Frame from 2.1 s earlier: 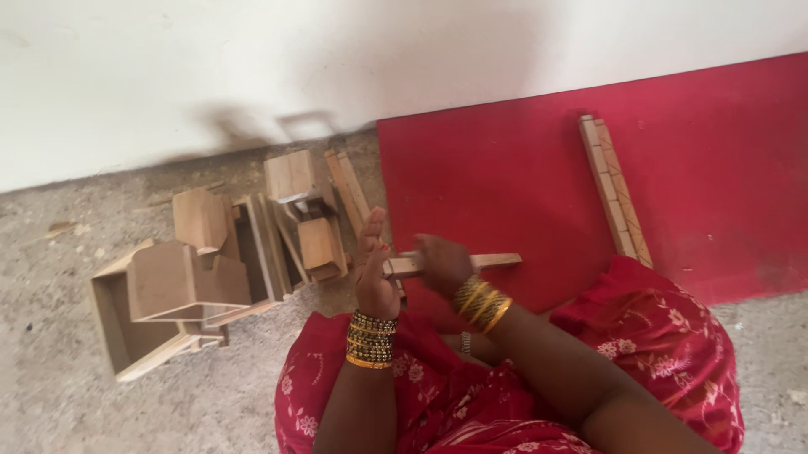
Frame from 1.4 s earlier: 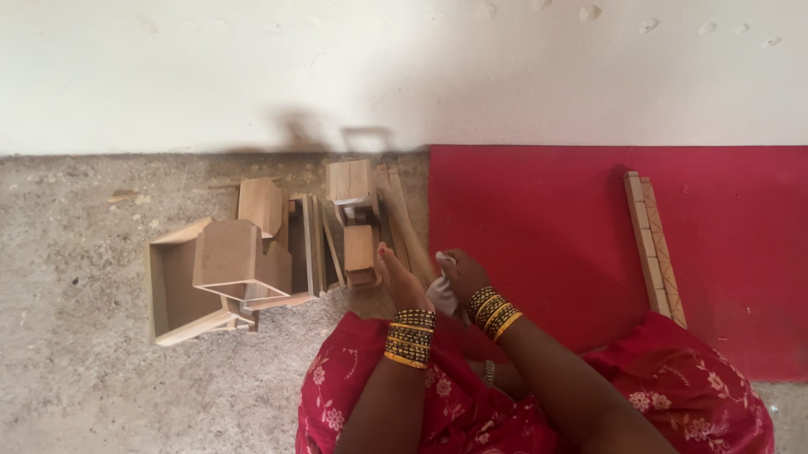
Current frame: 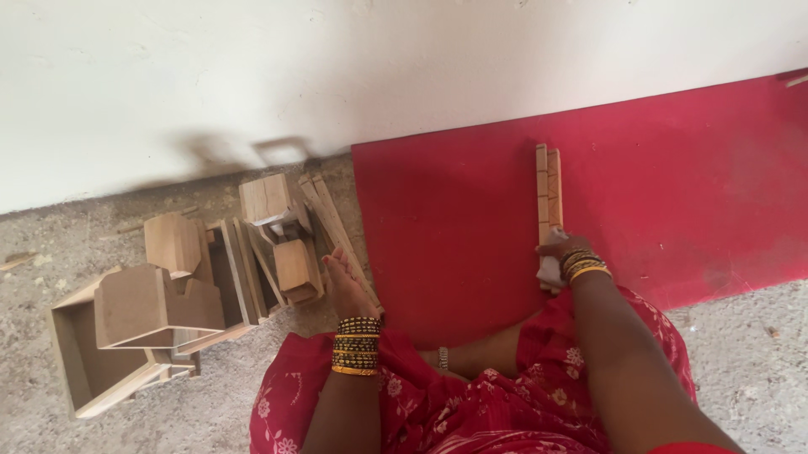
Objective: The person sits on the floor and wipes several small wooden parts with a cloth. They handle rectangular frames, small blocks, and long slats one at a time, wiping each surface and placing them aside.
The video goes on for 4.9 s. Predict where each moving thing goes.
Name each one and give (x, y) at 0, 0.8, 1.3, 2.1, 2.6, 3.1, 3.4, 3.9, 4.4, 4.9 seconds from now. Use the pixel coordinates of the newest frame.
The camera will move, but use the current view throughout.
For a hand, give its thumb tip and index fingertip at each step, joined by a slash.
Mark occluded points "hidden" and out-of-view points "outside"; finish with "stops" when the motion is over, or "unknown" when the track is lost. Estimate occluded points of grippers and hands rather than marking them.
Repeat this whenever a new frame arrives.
light grey wiping cloth: (550, 267) (468, 266) (393, 263) (427, 283) (445, 294) (391, 279) (517, 236) (453, 276) (397, 272) (423, 280)
orange-brown grooved wooden slat: (555, 214) (405, 278) (421, 285) (386, 291) (400, 249) (345, 231) (362, 234) stops
tan grooved wooden slat: (543, 214) (543, 214) (543, 214) (543, 214) (543, 214) (543, 214) (520, 208) (380, 250) (372, 301) (381, 292)
left hand: (324, 259)/(338, 249) (327, 256)/(349, 242) (344, 263)/(362, 234) (372, 280)/(369, 226) (308, 266)/(312, 259) (305, 263)/(311, 254) (312, 262)/(320, 252) (302, 260)/(313, 249) (319, 259)/(330, 232) (318, 255)/(327, 225)
right hand: (533, 246)/(558, 251) (479, 236)/(475, 254) (382, 273)/(392, 258) (387, 260)/(383, 278) (444, 256)/(435, 275) (380, 250)/(381, 249) (523, 221)/(529, 211) (452, 272)/(444, 255) (400, 277)/(386, 272) (420, 293)/(423, 274)

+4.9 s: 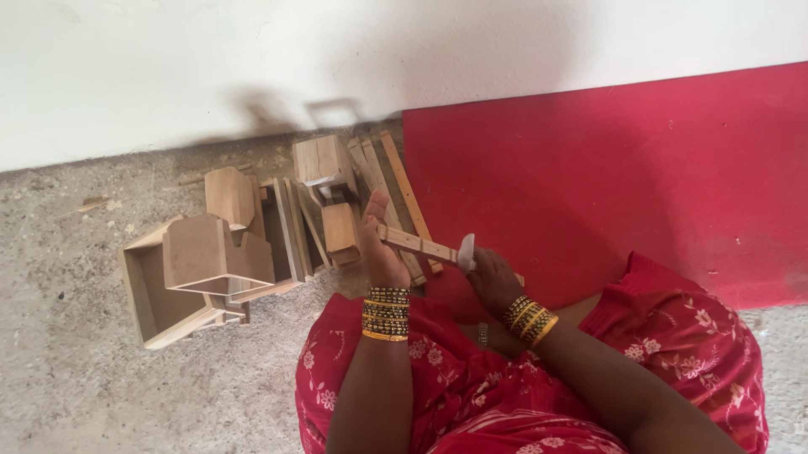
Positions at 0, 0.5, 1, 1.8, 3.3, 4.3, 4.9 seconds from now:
light grey wiping cloth: (467, 253) (411, 240) (467, 250) (487, 248) (436, 256) (503, 254) (477, 257)
tan grooved wooden slat: (449, 256) (439, 253) (452, 252) (452, 245) (475, 265) (468, 263) (467, 263)
left hand: (368, 219)/(377, 190) (376, 221)/(387, 188) (379, 219)/(389, 185) (381, 208)/(386, 196) (412, 243)/(423, 217) (419, 233)/(409, 200) (393, 225)/(403, 212)
right hand: (463, 267)/(467, 248) (403, 258)/(408, 238) (450, 268)/(459, 255) (476, 260)/(487, 249) (442, 248)/(442, 253) (510, 240)/(502, 243) (473, 240)/(476, 245)

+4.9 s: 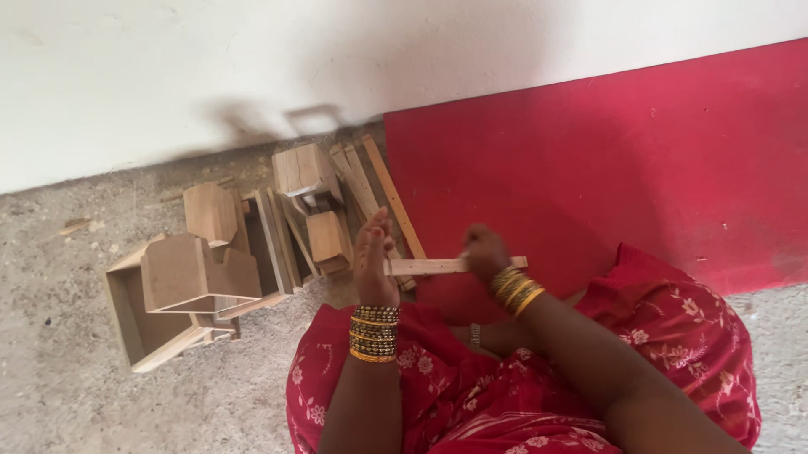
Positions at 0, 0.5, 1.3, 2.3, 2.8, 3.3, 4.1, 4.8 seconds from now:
light grey wiping cloth: (466, 259) (460, 257) hidden (621, 216) (449, 229) (467, 229) (443, 236) (468, 236)
orange-brown grooved wooden slat: (395, 203) (395, 203) (395, 203) (395, 203) (395, 203) (432, 213) (469, 246) (465, 244)
tan grooved wooden slat: (454, 266) (457, 267) (456, 272) (616, 155) (623, 175) stops
left hand: (377, 233)/(387, 218) (373, 226)/(393, 218) (368, 230)/(385, 221) (408, 227)/(413, 229) (380, 223)/(379, 220) (379, 214)/(381, 211) (384, 223)/(375, 198) (393, 219)/(384, 210)
right hand: (461, 241)/(464, 246) (462, 239)/(460, 243) (434, 247)/(424, 246) (656, 175)/(650, 179) (449, 199)/(455, 193) (470, 229)/(469, 226) (414, 242)/(418, 233) (456, 255)/(455, 246)

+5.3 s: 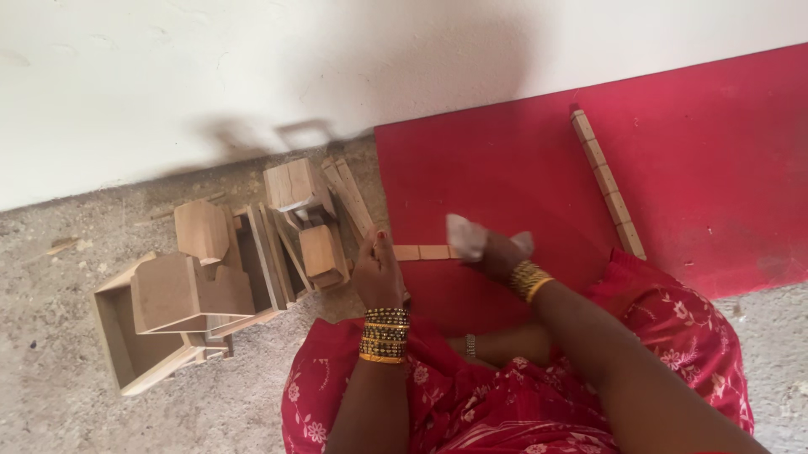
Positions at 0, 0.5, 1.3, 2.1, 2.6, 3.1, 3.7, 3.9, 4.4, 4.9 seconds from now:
light grey wiping cloth: (475, 240) (408, 243) (410, 241) (580, 217) (606, 228) (538, 229) (572, 234) (570, 230) (489, 239) (521, 235)
pale grooved wooden slat: (357, 222) (357, 222) (357, 222) (357, 222) (357, 222) (357, 222) (363, 219) (371, 219) (487, 238) (499, 243)
orange-brown grooved wooden slat: (454, 252) (460, 252) (460, 253) (540, 175) (589, 181) (565, 180) (597, 182) (595, 183) (607, 188) (607, 188)
left hand: (382, 232)/(370, 227) (381, 243)/(369, 226) (382, 242)/(374, 228) (395, 233)/(374, 223) (400, 239)/(370, 232) (405, 264)/(371, 244) (394, 256)/(376, 251) (391, 254)/(367, 245) (470, 270)/(473, 263) (491, 285)/(479, 275)
right hand: (467, 264)/(463, 246) (401, 263)/(394, 241) (398, 268)/(396, 240) (566, 199)/(579, 201) (601, 196)/(619, 198) (529, 208)/(538, 202) (563, 231)/(609, 191) (581, 207)/(608, 190) (499, 239)/(492, 231) (528, 228)/(517, 223)

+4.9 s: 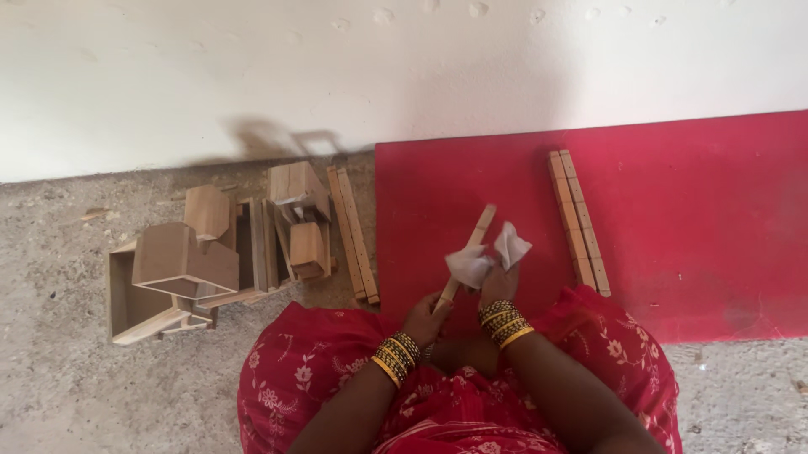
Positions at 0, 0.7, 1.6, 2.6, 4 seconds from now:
light grey wiping cloth: (486, 257) (459, 260) (540, 215) (535, 228) (499, 243)
pale grooved wooden slat: (463, 261) (477, 248) (504, 264) (539, 223) (566, 229)
left hand: (452, 300)/(448, 292) (469, 317)/(438, 281) (468, 330)/(464, 292) (379, 276)/(359, 267) (381, 282)/(366, 284)
right hand: (492, 251)/(486, 246) (451, 273)/(450, 272) (542, 198)/(528, 208) (528, 236)/(545, 234) (510, 248)/(507, 240)

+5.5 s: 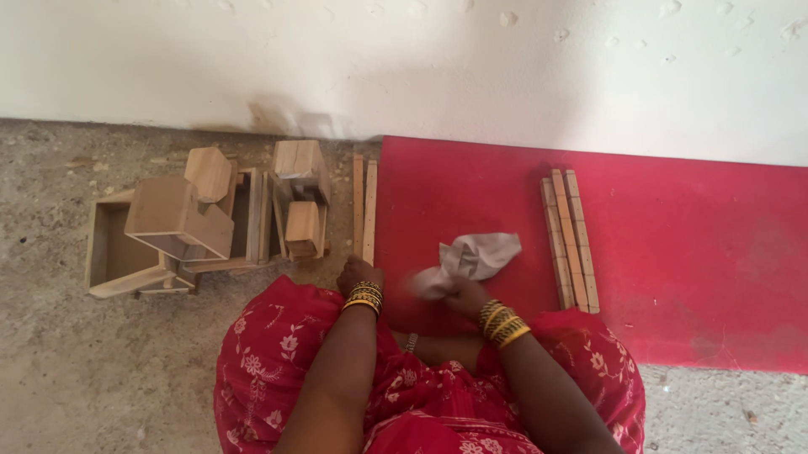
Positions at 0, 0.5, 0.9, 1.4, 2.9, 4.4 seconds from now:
light grey wiping cloth: (467, 261) (452, 281) (503, 222) (470, 258) (512, 246) (503, 257)
light wooden slat: (370, 227) (370, 226) (370, 225) (369, 226) (487, 257) (486, 261)
left hand: (374, 268)/(353, 260) (376, 270)/(356, 261) (376, 269)/(357, 259) (363, 257)/(350, 253) (458, 307)/(455, 287) (455, 336)/(451, 330)
right hand: (437, 282)/(434, 281) (468, 255)/(477, 259) (487, 251)/(492, 247) (465, 260)/(494, 232) (492, 246)/(498, 245) (478, 254)/(481, 253)

